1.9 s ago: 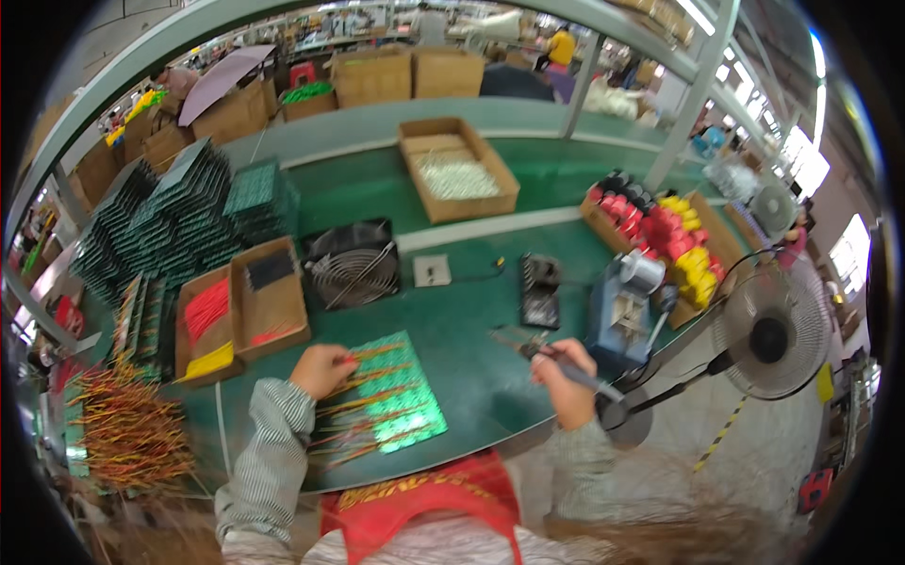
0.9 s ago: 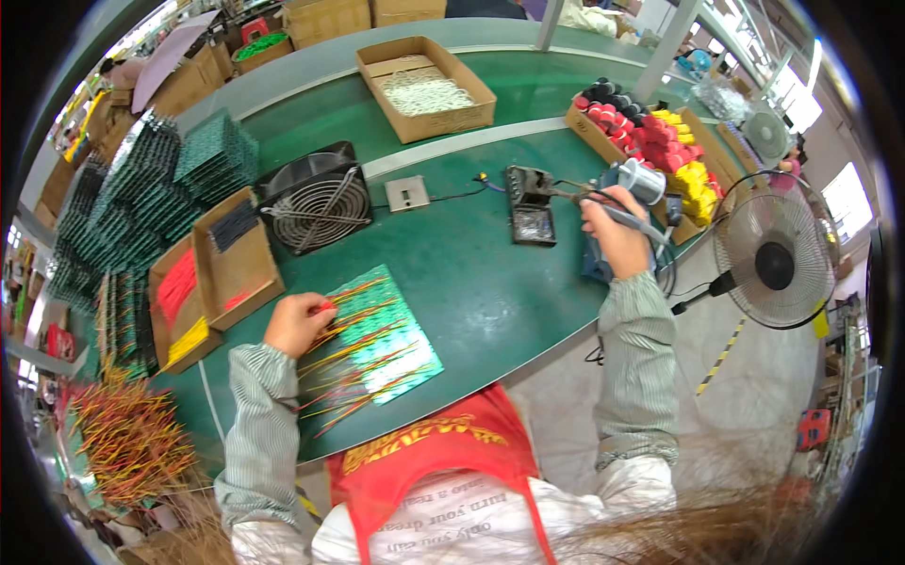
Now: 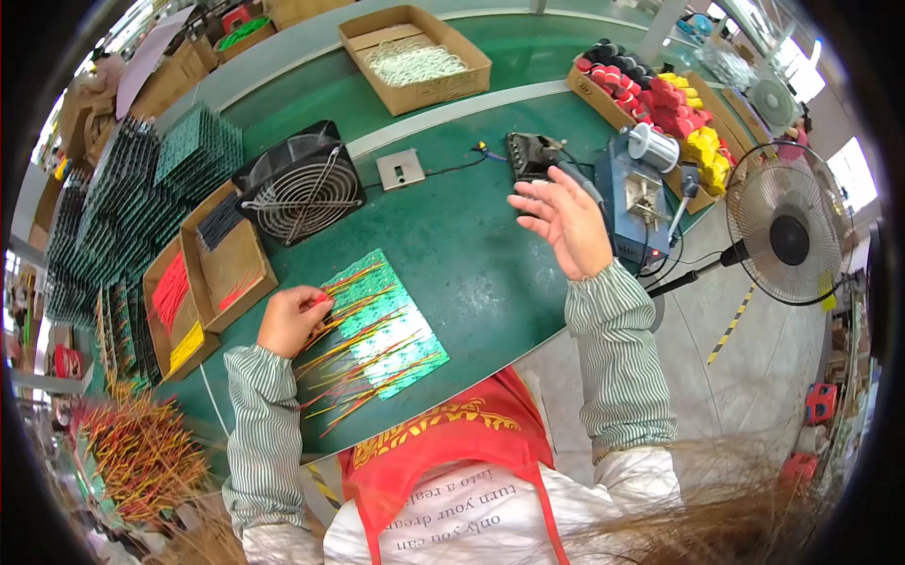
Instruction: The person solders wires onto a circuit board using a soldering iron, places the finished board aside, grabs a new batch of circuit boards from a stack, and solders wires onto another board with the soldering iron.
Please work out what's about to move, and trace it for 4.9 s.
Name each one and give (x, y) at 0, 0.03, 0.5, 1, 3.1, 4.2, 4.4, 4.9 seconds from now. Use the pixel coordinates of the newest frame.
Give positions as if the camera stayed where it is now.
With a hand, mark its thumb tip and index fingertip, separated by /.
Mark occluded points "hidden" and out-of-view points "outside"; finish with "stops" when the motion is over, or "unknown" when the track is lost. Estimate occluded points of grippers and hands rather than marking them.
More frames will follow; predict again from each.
small bunch of red wires: (318, 299) (320, 298) (321, 289) (317, 298) (242, 286) stops
left hand: (330, 304)/(328, 307) (330, 305)/(328, 307) (324, 306)/(322, 308) (327, 301)/(325, 304) (142, 229)/(159, 222) (120, 225)/(140, 212) (109, 236)/(129, 219) (95, 285)/(113, 258)
right hand: (542, 189)/(551, 174) (544, 190)/(551, 174) (764, 293)/(624, 101) unknown

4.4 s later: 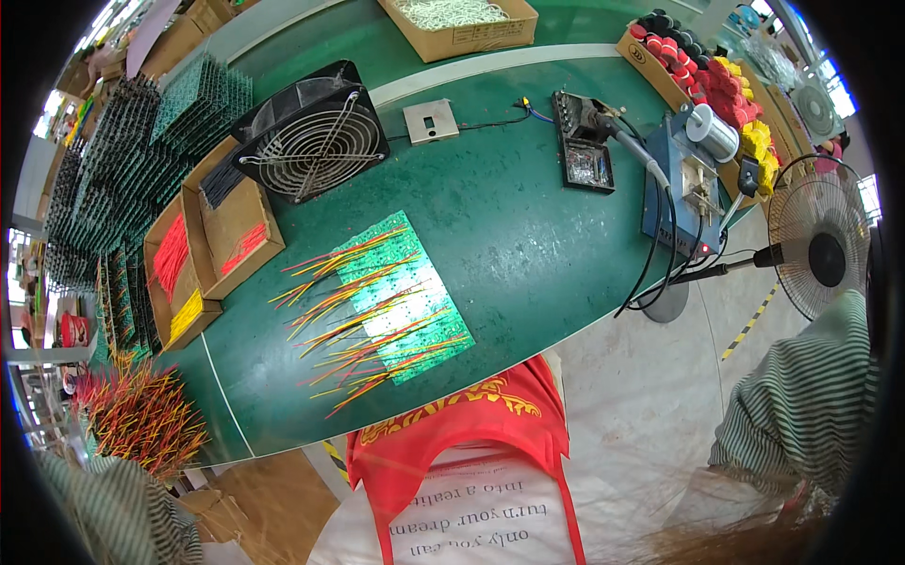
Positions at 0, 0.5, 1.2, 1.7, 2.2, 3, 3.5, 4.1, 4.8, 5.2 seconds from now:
left hand: (87, 210)/(111, 187) (71, 270)/(92, 235) unknown

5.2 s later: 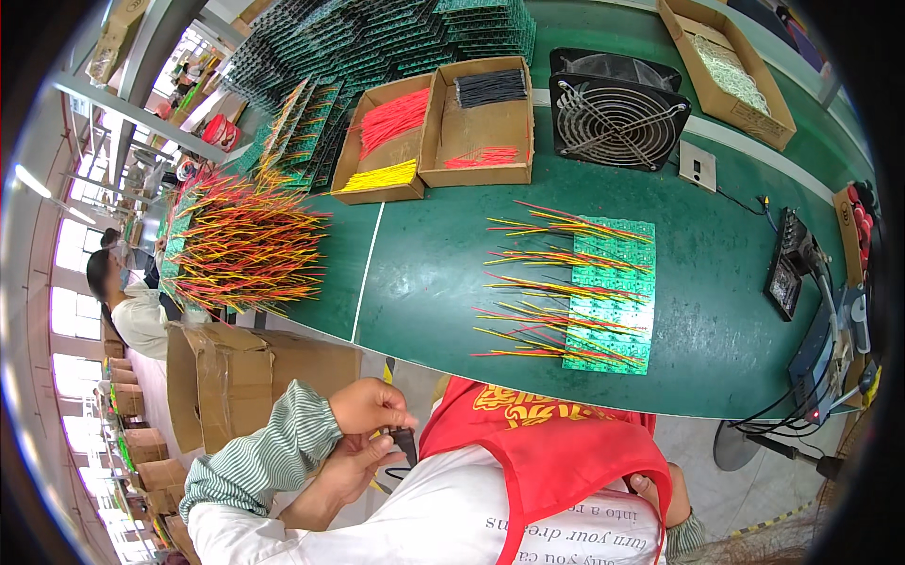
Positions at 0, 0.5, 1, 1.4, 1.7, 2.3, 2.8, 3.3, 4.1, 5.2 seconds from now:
grey soldering iron: (824, 287) (824, 287) (824, 287) (824, 287) (824, 287) (824, 287) (825, 281) (840, 306) (750, 339) (733, 327)
small bunch of red wires: (482, 158) (482, 158) (482, 158) (482, 158) (482, 158) (482, 158) (496, 163) (497, 169) (492, 158) (493, 128)
left hand: (411, 429)/(404, 429) (458, 404)/(451, 420) (457, 406)/(464, 401) (410, 392)/(413, 399) (387, 435)/(390, 440) (422, 342)/(425, 344) (499, 170)/(498, 157) (498, 175)/(494, 168) (498, 163)/(491, 158) (503, 135)/(502, 135)
right hand: (631, 480)/(628, 473) (640, 473)/(638, 475) (664, 469)/(654, 480) (658, 501)/(653, 516) (633, 550)/(635, 552) (782, 339)/(788, 314) (820, 269)/(825, 268) (834, 287)/(835, 294) (727, 338)/(743, 334) (706, 327)/(722, 323)

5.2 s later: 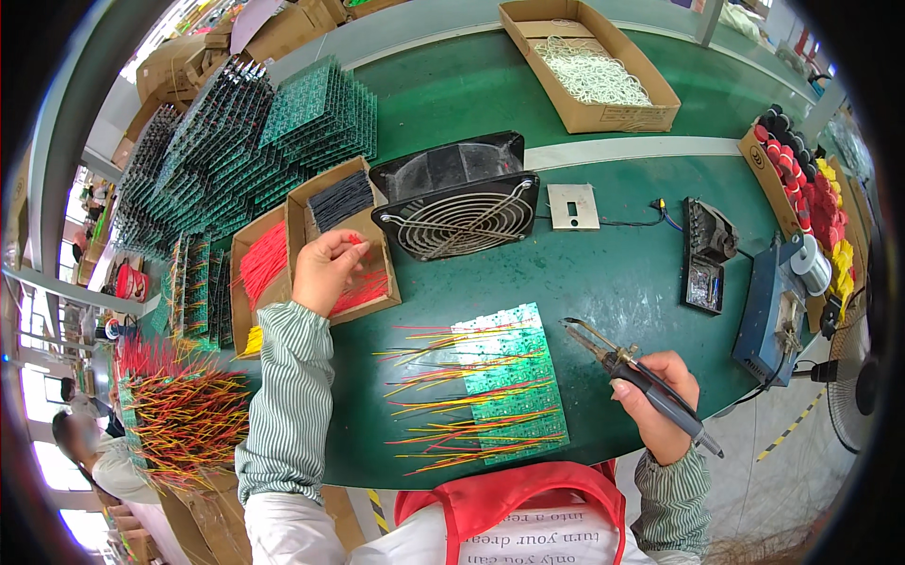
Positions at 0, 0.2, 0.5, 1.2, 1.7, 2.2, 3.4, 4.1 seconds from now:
grey soldering iron: (643, 381) (641, 381) (646, 386) (568, 405) (603, 387) (568, 379) (597, 376) hidden
small bunch of red wires: (355, 244) (366, 254) (351, 259) (404, 313) (444, 350) (444, 351) (462, 348) (469, 343)
left hand: (366, 250)/(366, 247) (373, 258)/(375, 254) (358, 268)/(358, 263) (534, 450)/(541, 443) (454, 355)/(446, 348) (453, 357)/(449, 351) (470, 350)/(465, 345) (477, 347)/(470, 346)
right hand: (616, 385)/(634, 371) (614, 386)/(633, 370) (617, 390)/(636, 373) (538, 405)/(553, 379) (575, 390)/(587, 372) (537, 387)/(549, 369) (568, 381)/(582, 367) unknown

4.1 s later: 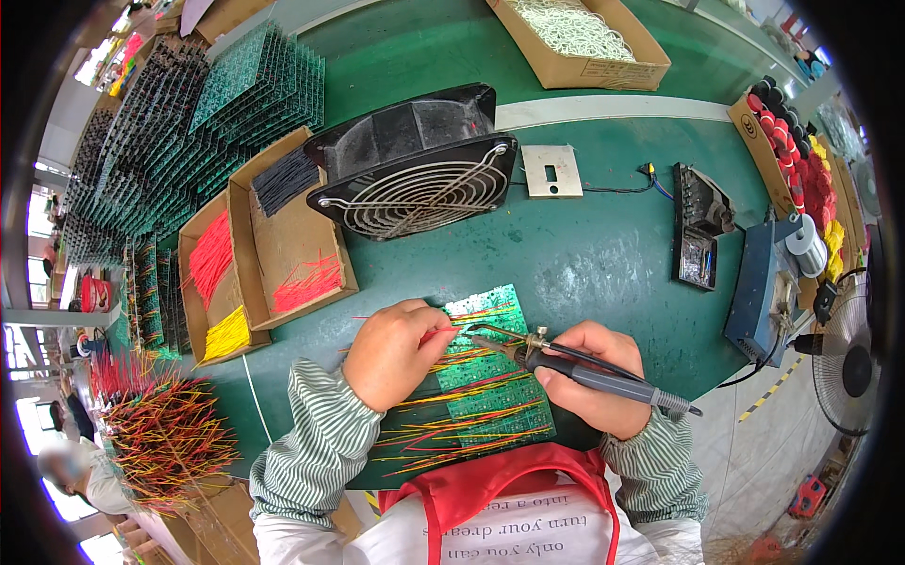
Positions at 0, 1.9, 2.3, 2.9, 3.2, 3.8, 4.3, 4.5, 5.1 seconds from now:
grey soldering iron: hidden (603, 373) (614, 375) (626, 371) (623, 366) (634, 390) (566, 414) stops
small bunch of red wires: (440, 332) (462, 325) (471, 323) (486, 320) (485, 320) (456, 312) (423, 375) stops
left hand: (450, 336)/(442, 334) (471, 329)/(463, 325) unknown

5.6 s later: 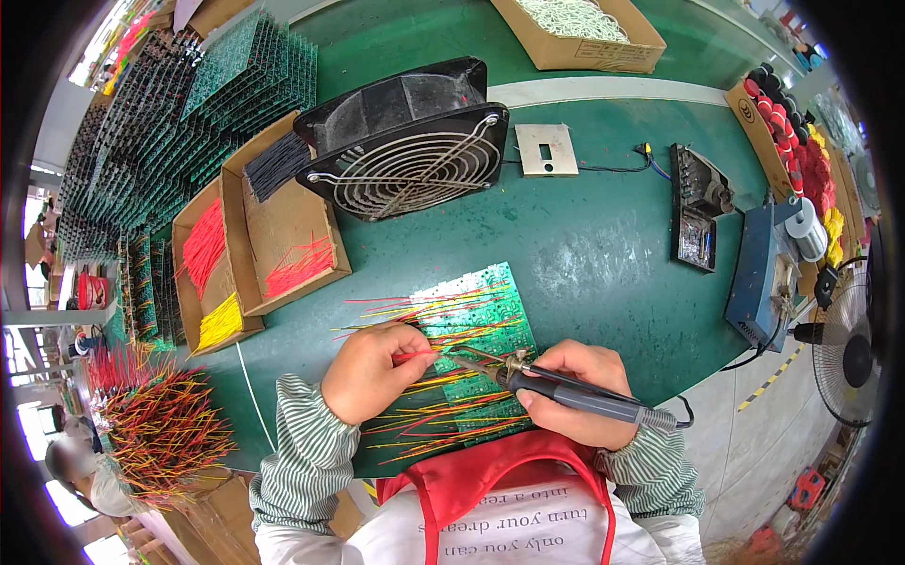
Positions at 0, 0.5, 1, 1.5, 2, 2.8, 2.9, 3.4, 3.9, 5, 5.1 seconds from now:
grey soldering iron: (557, 390) (574, 389) (592, 392) (586, 388) (618, 388) (619, 382) (624, 384) (634, 381) (639, 383) stops
small bunch of red wires: (414, 356) (416, 357) (451, 346) (454, 343) (468, 336) (474, 338) (456, 327) (501, 330) stops
left hand: (432, 360)/(422, 355) (432, 360)/(421, 355) (453, 350)/(446, 345) (456, 350)/(448, 347) (464, 347)/(461, 339) (472, 343)/(466, 338) (462, 336)/(457, 329) (504, 334)/(492, 335) stops
right hand: (524, 397)/(540, 378) (540, 398)/(557, 378) (560, 394)/(575, 377) (551, 389)/(565, 372) (584, 389)/(599, 374) (589, 385)/(603, 367) (592, 386)/(609, 369) (604, 379)/(618, 365) (609, 382)/(625, 365) stops

